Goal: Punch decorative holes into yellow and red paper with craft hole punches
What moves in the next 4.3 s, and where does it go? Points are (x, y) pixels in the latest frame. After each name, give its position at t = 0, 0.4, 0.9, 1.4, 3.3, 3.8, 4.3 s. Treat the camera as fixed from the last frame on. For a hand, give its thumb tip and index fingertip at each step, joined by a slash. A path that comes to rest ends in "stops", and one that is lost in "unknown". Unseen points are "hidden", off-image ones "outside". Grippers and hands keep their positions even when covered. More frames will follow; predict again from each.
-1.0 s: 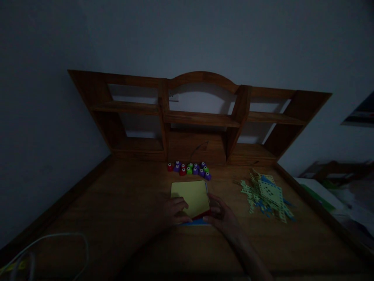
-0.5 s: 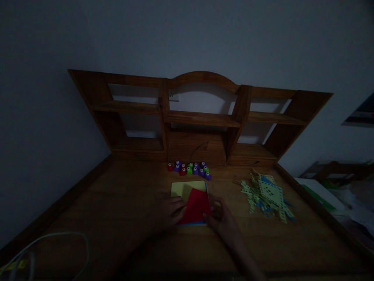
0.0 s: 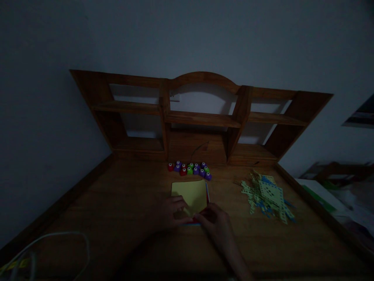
stack of colored paper with yellow top sheet: (190, 200) (189, 199) (186, 199) (189, 198) (182, 195) stops
red paper sheet: (197, 209) (199, 209) (198, 202) (197, 207) (225, 208) (219, 217) (219, 218)
left hand: (189, 220)/(188, 212) (186, 227)/(185, 211) (189, 219)/(184, 212) (187, 204)/(186, 211) (198, 202)/(200, 206) (200, 207)/(196, 218) unknown
right hand: (197, 215)/(200, 213) (194, 217)/(198, 212) (195, 211)/(196, 214) (205, 203)/(201, 216) (251, 235)/(246, 227) (246, 225)/(240, 222) (245, 226)/(243, 225)

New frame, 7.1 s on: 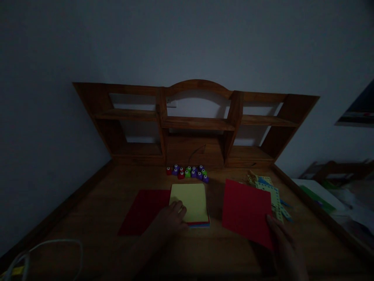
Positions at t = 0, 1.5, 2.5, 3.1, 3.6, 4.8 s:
stack of colored paper with yellow top sheet: (190, 204) (190, 204) (188, 203) (179, 201) (188, 204) (189, 204)
red paper sheet: (247, 212) (245, 214) (245, 215) (214, 206) (198, 217) hidden
left hand: (185, 226)/(185, 212) (180, 222)/(185, 218) (179, 227)/(185, 209) (167, 207)/(170, 204) (182, 226)/(192, 218) (187, 223)/(203, 212)
right hand: (270, 220)/(268, 218) (265, 220)/(263, 217) (267, 220)/(264, 217) (234, 209)/(232, 202) (204, 204)/(203, 192) unknown

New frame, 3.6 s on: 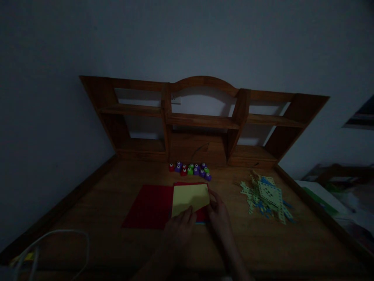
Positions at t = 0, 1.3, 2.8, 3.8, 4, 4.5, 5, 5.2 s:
stack of colored paper with yellow top sheet: (191, 201) (191, 200) (191, 197) (198, 205) (196, 204) (196, 210) stops
left hand: (184, 221)/(194, 214) (189, 219)/(205, 209) (186, 217)/(198, 212) (182, 202)/(184, 195) (179, 203)/(179, 205) (178, 210)/(176, 205) (172, 203)/(173, 195) (175, 197)/(177, 195)

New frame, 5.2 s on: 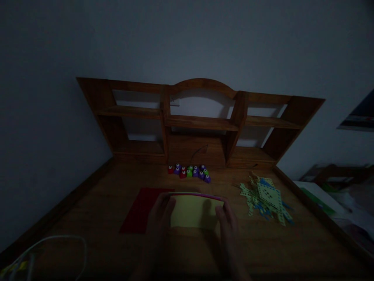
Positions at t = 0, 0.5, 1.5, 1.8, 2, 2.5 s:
left hand: (175, 201)/(177, 198) (179, 200)/(190, 202) (171, 197)/(185, 197) (173, 200)/(184, 196) (173, 198)/(184, 195) (173, 202)/(183, 199)
right hand: (218, 204)/(215, 200) (217, 202)/(206, 202) stops

